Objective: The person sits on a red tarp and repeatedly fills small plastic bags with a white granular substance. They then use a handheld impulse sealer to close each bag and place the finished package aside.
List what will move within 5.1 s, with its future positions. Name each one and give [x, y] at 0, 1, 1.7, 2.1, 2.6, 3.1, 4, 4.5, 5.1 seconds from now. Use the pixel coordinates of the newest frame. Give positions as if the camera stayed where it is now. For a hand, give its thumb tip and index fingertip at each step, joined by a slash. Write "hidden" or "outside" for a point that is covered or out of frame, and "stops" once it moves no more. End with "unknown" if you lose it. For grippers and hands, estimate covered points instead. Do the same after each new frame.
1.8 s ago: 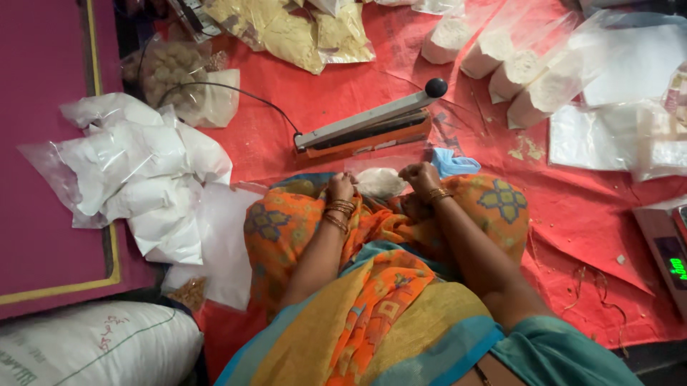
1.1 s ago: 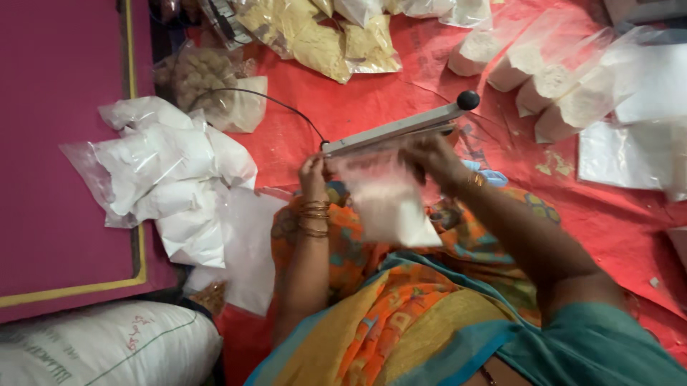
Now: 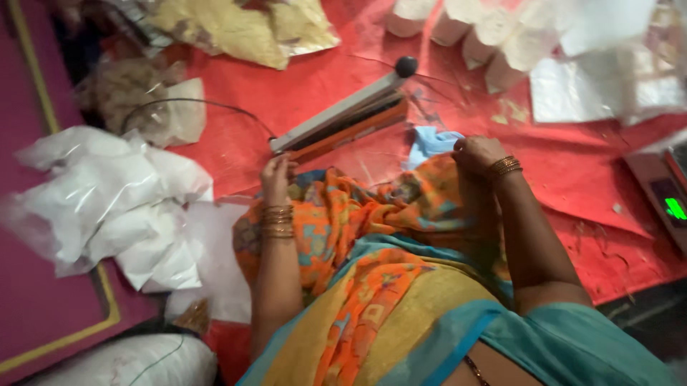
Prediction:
small clear bag of white powder: [517, 58] [533, 50] [417, 131] [343, 167] [344, 158] [344, 158] [344, 158] [344, 158] [349, 154]
light blue cloth: [432, 145] [432, 145] [432, 145] [432, 145] [412, 154] [393, 133] [348, 184] [386, 161] [391, 138]
left hand: [284, 159]/[289, 157] [282, 166]/[286, 166] [283, 159]/[287, 157] [281, 160]/[285, 159] [281, 166]/[285, 165] [282, 164]/[286, 163] [319, 171]/[323, 172] [350, 177]/[350, 165] [324, 163]/[322, 160]
right hand: [451, 155]/[454, 152] [545, 42]/[545, 43] [463, 83]/[448, 87] [387, 122]/[375, 121] [415, 139]/[415, 133] [399, 127]/[399, 122] [375, 179]/[371, 180] [395, 146]/[391, 118] [326, 175]/[334, 170]

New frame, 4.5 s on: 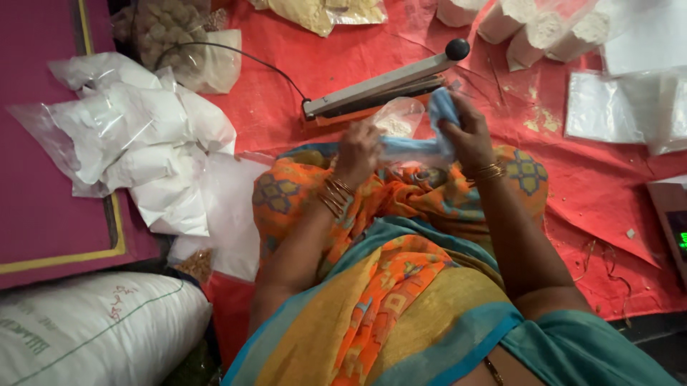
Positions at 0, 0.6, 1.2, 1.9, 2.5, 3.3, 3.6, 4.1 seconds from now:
small clear bag of white powder: [398, 118] [393, 122] [399, 130] [407, 135] [426, 130] [406, 136] [404, 141] [407, 124]
light blue cloth: [427, 137] [431, 119] [422, 111] [430, 114] [439, 111] [435, 114] [423, 116] [435, 123]
left hand: [385, 149]/[387, 137] [359, 132]/[358, 129] [364, 133]/[363, 132] [373, 150]/[375, 153] [387, 111]/[392, 109] [375, 146]/[377, 145] [372, 141]/[373, 142] [436, 1]/outside
right hand: [440, 123]/[440, 94] [358, 145]/[366, 142] [410, 152]/[405, 155] [395, 160]/[394, 164] [420, 153]/[416, 156] [402, 160]/[402, 157] [427, 152]/[421, 151] [403, 172]/[407, 159]

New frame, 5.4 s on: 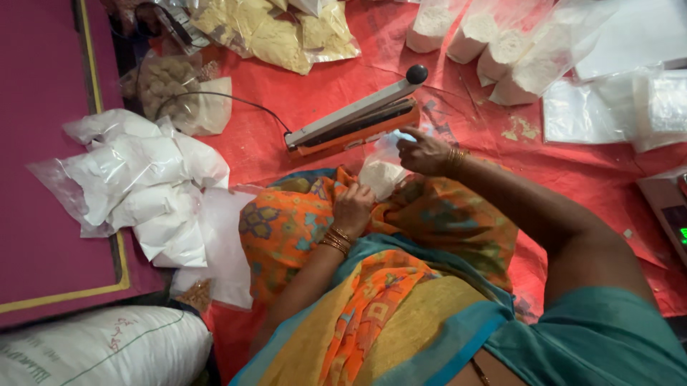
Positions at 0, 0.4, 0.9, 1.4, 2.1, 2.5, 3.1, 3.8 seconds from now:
small clear bag of white powder: [380, 175] [378, 175] [381, 178] [375, 174] [379, 167] [377, 160] stops
light blue cloth: [399, 138] [418, 115] [434, 130] stops
left hand: [369, 199]/[369, 200] [355, 195]/[353, 174] [374, 190]/[361, 166] [357, 166]/[357, 159] [345, 154]/[350, 157] [348, 145]/[353, 154] [342, 133]/[349, 143] [339, 137]/[344, 141]
right hand: [410, 164]/[413, 164] [439, 138]/[436, 129] [401, 191]/[399, 168] [402, 166]/[396, 165] [405, 136]/[406, 137] [406, 124]/[409, 125] [445, 59]/[442, 57] [415, 67]/[419, 74]

